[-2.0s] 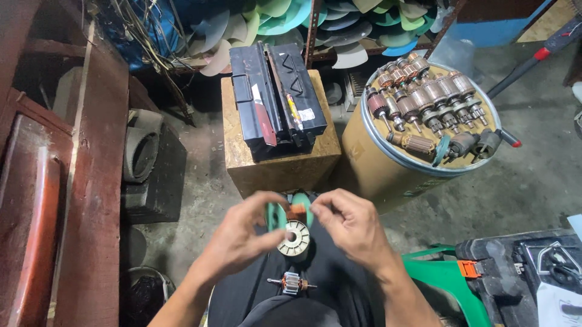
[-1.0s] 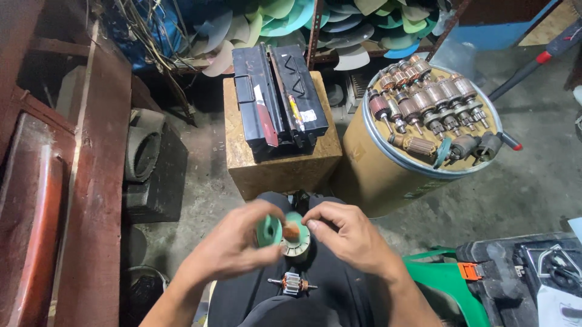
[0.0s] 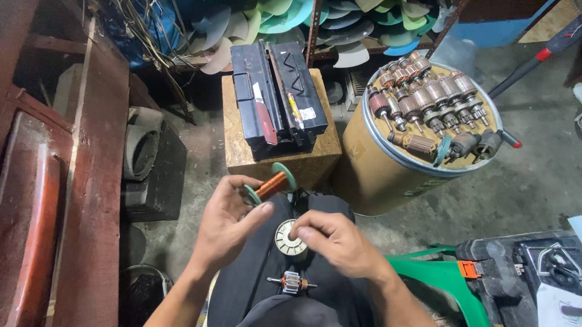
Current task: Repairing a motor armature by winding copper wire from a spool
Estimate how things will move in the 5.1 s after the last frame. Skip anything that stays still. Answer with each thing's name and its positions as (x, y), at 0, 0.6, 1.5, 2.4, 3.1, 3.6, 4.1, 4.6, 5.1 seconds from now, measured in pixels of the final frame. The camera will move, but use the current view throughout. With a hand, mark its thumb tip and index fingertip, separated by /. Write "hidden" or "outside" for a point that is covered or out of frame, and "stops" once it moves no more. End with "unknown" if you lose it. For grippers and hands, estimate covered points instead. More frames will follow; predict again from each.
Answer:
green spool of copper wire: (270, 186) (286, 204) (302, 217) (316, 194) (320, 179) (311, 187) (308, 190) (303, 198) (304, 207)
small motor armature: (291, 282) (291, 282) (291, 282) (291, 268) (277, 235) (275, 230) (276, 230) (275, 232) (277, 236)
left hand: (265, 211)/(261, 190) (277, 223)/(275, 203) (285, 215)/(278, 195) (293, 286)/(299, 259) (267, 225)/(286, 226) (263, 216)/(288, 224) (263, 218)/(284, 226) (261, 217)/(285, 226) (269, 225)/(284, 227)
right hand: (305, 232)/(296, 237) (295, 232)/(289, 239) (311, 231)/(304, 210) (331, 200)/(323, 204) (339, 187)/(320, 189) (331, 195)/(319, 197) (327, 198)/(317, 199) (316, 209)/(307, 210) (310, 225)/(311, 213)

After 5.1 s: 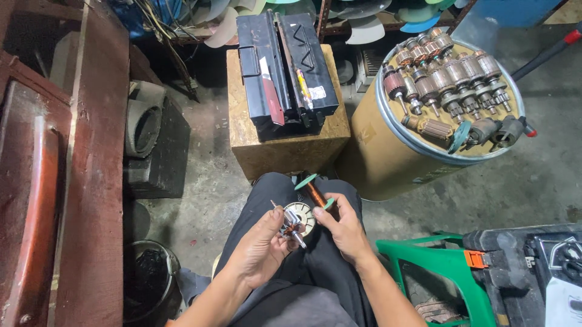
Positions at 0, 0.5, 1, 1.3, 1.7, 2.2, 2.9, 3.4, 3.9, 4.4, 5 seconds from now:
green spool of copper wire: (316, 193) (314, 199) (310, 265) (305, 249) stops
left hand: (278, 211)/(293, 213) (281, 217)/(289, 214) (276, 220)/(291, 210) (282, 227)/(289, 206) (287, 230)/(286, 218) (279, 222)/(287, 214) (296, 234)/(287, 220) (300, 241)/(289, 217) (301, 241)/(295, 212) (299, 241)/(299, 214) (280, 215)/(298, 217)
right hand: (319, 212)/(320, 199) (316, 220)/(324, 207) (311, 283)/(310, 249) (317, 260)/(313, 231) (308, 245)/(310, 227) (303, 241)/(302, 223) (313, 241)/(311, 227) (313, 238)/(311, 228) (317, 233)/(308, 219) (316, 237)/(307, 223) (316, 228)/(307, 214)

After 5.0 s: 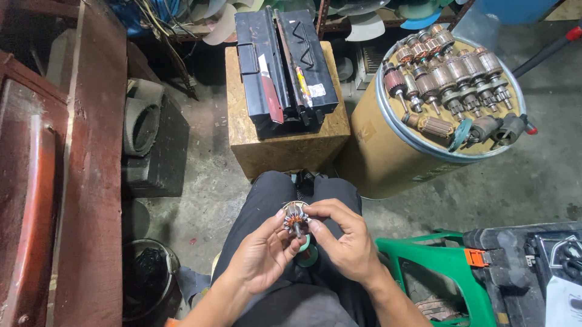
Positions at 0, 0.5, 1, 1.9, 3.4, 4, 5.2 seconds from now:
right hand: (315, 227)/(306, 214) (312, 228)/(306, 214) (311, 229)/(306, 216) (304, 229)/(303, 215) (307, 231)/(308, 222) (306, 234)/(305, 220) (302, 233)/(312, 214)

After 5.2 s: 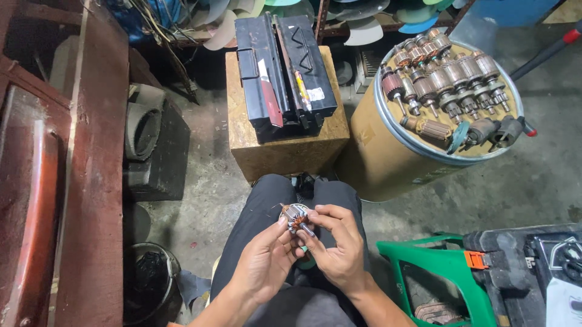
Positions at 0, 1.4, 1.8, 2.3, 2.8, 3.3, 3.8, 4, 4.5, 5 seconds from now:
green spool of copper wire: (306, 255) (306, 255) (306, 255) (306, 255) (300, 247) (337, 221) (348, 204) (340, 207) (345, 208) (328, 227)
small motor armature: (295, 217) (295, 220) (297, 219) (285, 211) (261, 203) (250, 199) (254, 204) (262, 208) stops
left hand: (282, 219)/(303, 216) (286, 225)/(300, 217) (288, 227)/(300, 219) (272, 216)/(289, 209) (246, 208)/(266, 201) (232, 203)/(253, 195) (237, 209)/(255, 195) (247, 213)/(262, 195) (247, 210)/(269, 204) (245, 211)/(264, 206)
right hand: (302, 235)/(311, 216) (303, 238)/(305, 224) (306, 239)/(305, 230) (326, 230)/(327, 200) (305, 251)/(302, 236) (341, 222)/(341, 206) (351, 206)/(351, 191) (342, 210)/(344, 197) (345, 210)/(346, 188) (306, 216)/(311, 220)

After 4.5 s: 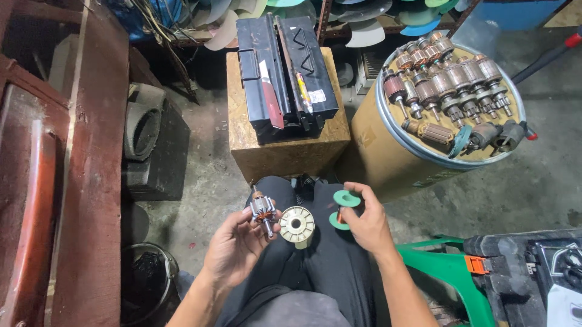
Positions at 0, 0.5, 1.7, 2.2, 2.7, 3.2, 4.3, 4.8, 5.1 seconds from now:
green spool of copper wire: (345, 209) (327, 228) (334, 244) (331, 244) (321, 207) (285, 188) (300, 179) (323, 181) (310, 185)
cream plastic spool: (296, 224) (297, 225) (294, 225) (290, 220) (293, 169) (258, 156) (236, 133) stops
small motor armature: (262, 209) (261, 210) (269, 217) (266, 211) (253, 197) (236, 186) (232, 178) (236, 174) (238, 185)
left hand: (246, 210)/(269, 204) (245, 211)/(264, 206) (256, 219)/(272, 207) (253, 214)/(270, 201) (237, 199)/(258, 186) (223, 188)/(239, 177) (219, 180)/(237, 172) (222, 175)/(241, 167) (225, 183)/(245, 177)
right hand: (345, 210)/(346, 189) (306, 217)/(311, 220) (311, 221)/(316, 231) (307, 221)/(307, 228) (311, 183)/(308, 188) (274, 169)/(270, 172) (295, 176)/(292, 166) (319, 189)/(320, 176) (306, 193)/(308, 182)

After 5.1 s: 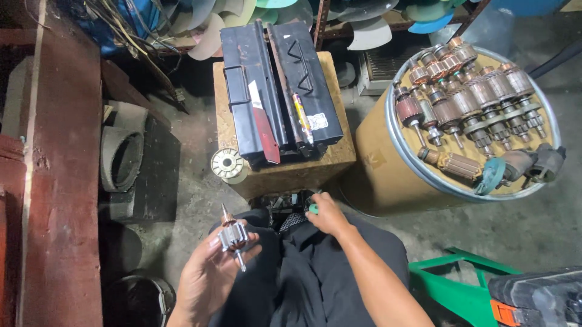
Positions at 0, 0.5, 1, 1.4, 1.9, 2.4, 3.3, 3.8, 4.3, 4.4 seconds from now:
green spool of copper wire: (315, 208) (301, 222) (302, 205) (308, 206) (298, 211) (323, 218) (316, 220) (296, 216) (293, 216) hidden
small motor armature: (233, 235) (235, 238) (237, 248) (239, 245) (262, 263) (278, 265) (285, 264) (284, 262) (284, 256) (283, 255)
left hand: (217, 238)/(241, 222) (220, 237)/(243, 223) (221, 247)/(246, 234) (227, 244)/(245, 232) (253, 264)/(266, 254) (268, 265)/(280, 260) (275, 264)/(286, 260) (273, 262)/(284, 255) (271, 258)/(284, 251) (271, 256)/(283, 250)
right hand: (310, 214)/(313, 201) (299, 229)/(303, 214) (311, 204)/(311, 195) (317, 192)/(313, 194) (300, 219)/(299, 214) (320, 221)/(329, 216) (320, 212)/(316, 215) (300, 206)/(299, 209) (289, 219)/(287, 220) (290, 224)/(290, 226)

